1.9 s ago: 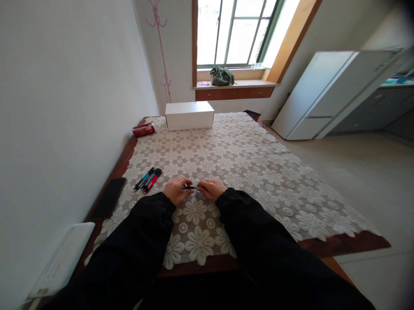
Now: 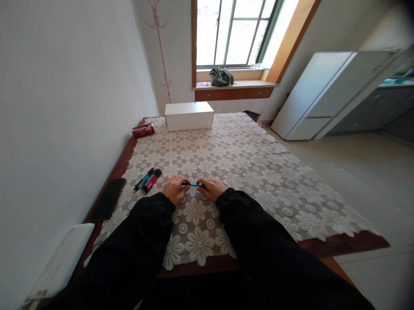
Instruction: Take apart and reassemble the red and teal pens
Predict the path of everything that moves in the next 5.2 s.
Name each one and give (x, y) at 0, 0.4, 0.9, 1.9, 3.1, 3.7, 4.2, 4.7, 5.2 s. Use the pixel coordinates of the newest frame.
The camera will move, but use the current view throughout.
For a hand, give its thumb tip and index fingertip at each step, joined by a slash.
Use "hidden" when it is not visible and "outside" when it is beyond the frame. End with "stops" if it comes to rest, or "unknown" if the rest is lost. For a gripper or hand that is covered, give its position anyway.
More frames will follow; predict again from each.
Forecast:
teal pen: (194, 185) (195, 183) (193, 182) (191, 179) (236, 163) stops
teal pen: hidden hidden hidden hidden hidden hidden hidden (162, 168) (192, 183)
left hand: (189, 187)/(190, 186) (190, 186)/(192, 185) (186, 183)/(187, 183) (184, 181)/(185, 180) (155, 174)/(152, 172) (157, 177)/(153, 177) (158, 178)/(153, 180) (164, 168)/(163, 165) (190, 181)/(185, 181)
right hand: (198, 190)/(197, 184) (199, 186)/(199, 183) (200, 184)/(200, 183) (205, 180)/(200, 178) (244, 169)/(244, 168) (232, 166)/(231, 163) (228, 167)/(226, 165) (220, 170)/(219, 171) (200, 191)/(199, 186)

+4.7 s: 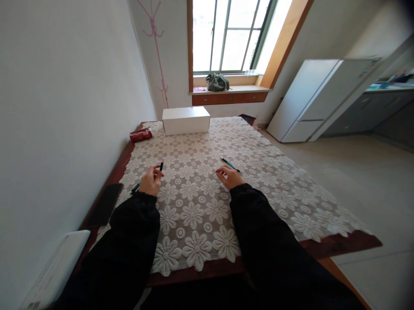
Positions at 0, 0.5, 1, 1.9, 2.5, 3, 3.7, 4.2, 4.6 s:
teal pen: (158, 172) (189, 187) (191, 187) stops
left hand: (161, 173)/(160, 169) (187, 184)/(182, 185) (186, 189)/(185, 185) (184, 188)/(185, 187) (184, 190)/(184, 191) (184, 190)/(183, 194) (185, 192)/(185, 191) stops
right hand: (217, 174)/(216, 174) (197, 195)/(196, 190) (200, 187)/(200, 188) (200, 189)/(200, 189) stops

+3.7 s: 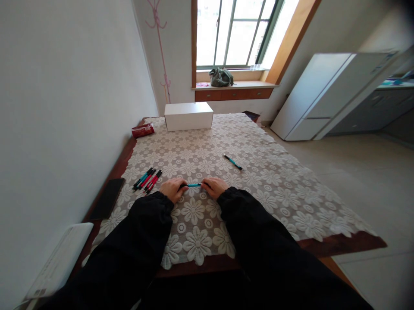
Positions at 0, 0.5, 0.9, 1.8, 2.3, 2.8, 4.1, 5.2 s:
left hand: (187, 188)/(187, 187) (188, 188)/(188, 186) (188, 189)/(188, 187) (191, 191)/(187, 192) (189, 191)/(188, 193) (146, 179)/(146, 174) (191, 188)/(192, 184) (191, 189)/(191, 189)

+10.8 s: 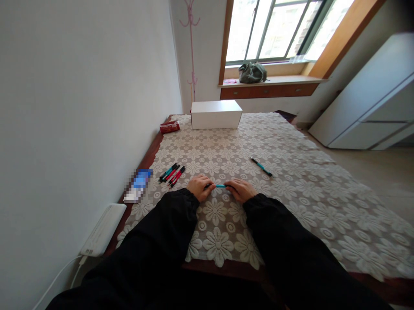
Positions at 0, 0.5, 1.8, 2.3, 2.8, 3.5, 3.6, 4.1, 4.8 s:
teal pen: (220, 186) (222, 184) (228, 179) stops
left hand: (216, 187)/(214, 188) (213, 186)/(212, 186) (212, 189)/(212, 187) (208, 186)/(210, 184) (205, 184)/(209, 183) (210, 186)/(209, 185) (210, 187)/(209, 186) (201, 186)/(207, 182) (202, 181)/(204, 180)
right hand: (227, 188)/(223, 187) (228, 186)/(224, 185) (227, 188)/(226, 187) (231, 184)/(230, 185) (233, 184)/(231, 184) (234, 184)/(231, 184) (234, 184)/(232, 184) (236, 185)/(233, 184) (235, 183)/(231, 180)

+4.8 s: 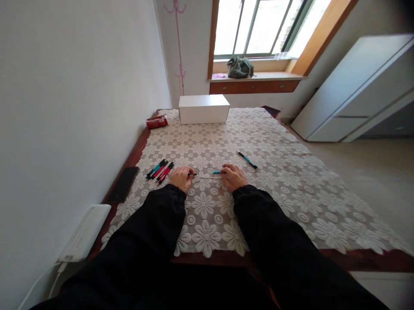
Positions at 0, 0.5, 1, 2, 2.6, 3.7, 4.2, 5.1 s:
teal pen: (218, 172) (218, 172) (218, 172) (223, 169) (231, 163) (222, 173) stops
left hand: (191, 177)/(193, 176) (190, 177)/(192, 176) (195, 181)/(196, 179) (196, 180)/(197, 179) (195, 177)/(197, 177) (198, 184)/(198, 182) stops
right hand: (223, 177)/(219, 174) (221, 179)/(219, 179) (220, 179)/(219, 179) (226, 173)/(224, 171) (230, 167)/(229, 165) (227, 174)/(225, 173) (219, 180)/(217, 180) (219, 179)/(218, 180)

